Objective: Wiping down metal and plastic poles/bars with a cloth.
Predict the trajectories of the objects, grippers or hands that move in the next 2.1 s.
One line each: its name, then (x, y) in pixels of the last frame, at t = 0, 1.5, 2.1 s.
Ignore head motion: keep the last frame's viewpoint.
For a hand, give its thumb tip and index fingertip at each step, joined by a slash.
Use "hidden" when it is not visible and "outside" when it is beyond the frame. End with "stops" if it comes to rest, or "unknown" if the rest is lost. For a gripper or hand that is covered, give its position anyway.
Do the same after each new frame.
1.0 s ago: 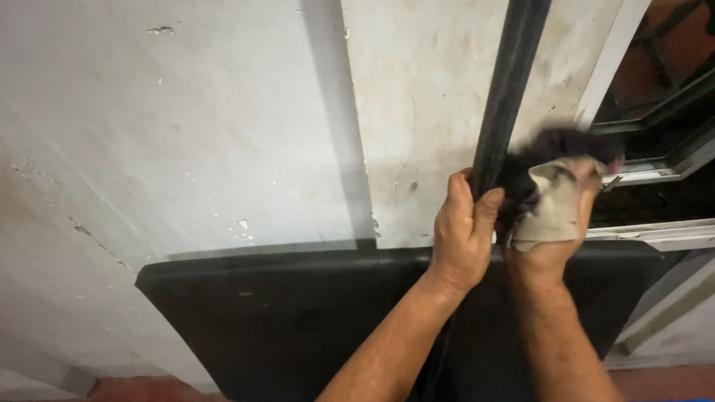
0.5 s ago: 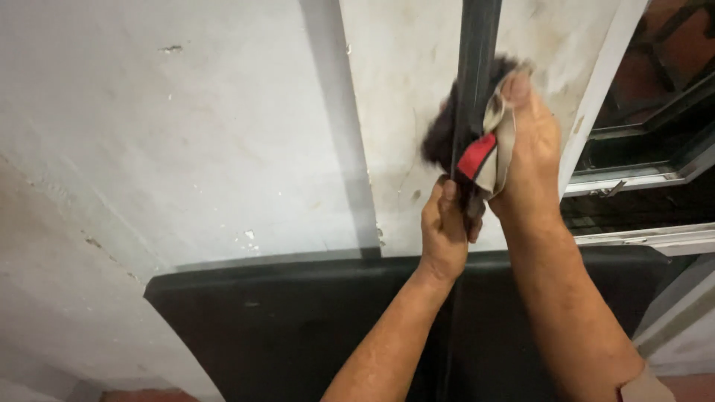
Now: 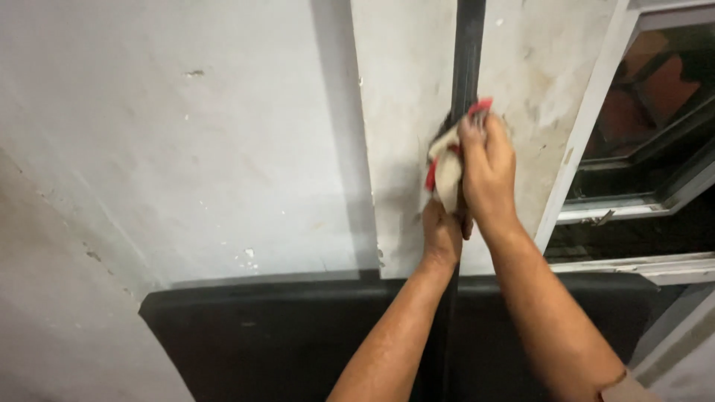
long black pole: (459, 201) (442, 186) (442, 172)
red, beige and dark cloth: (449, 159) (438, 102) (443, 101)
left hand: (447, 187)/(465, 189) (445, 176)/(445, 171) (443, 172)/(435, 169)
right hand: (469, 124)/(462, 118) (436, 100)/(450, 50) (426, 92)/(447, 48)

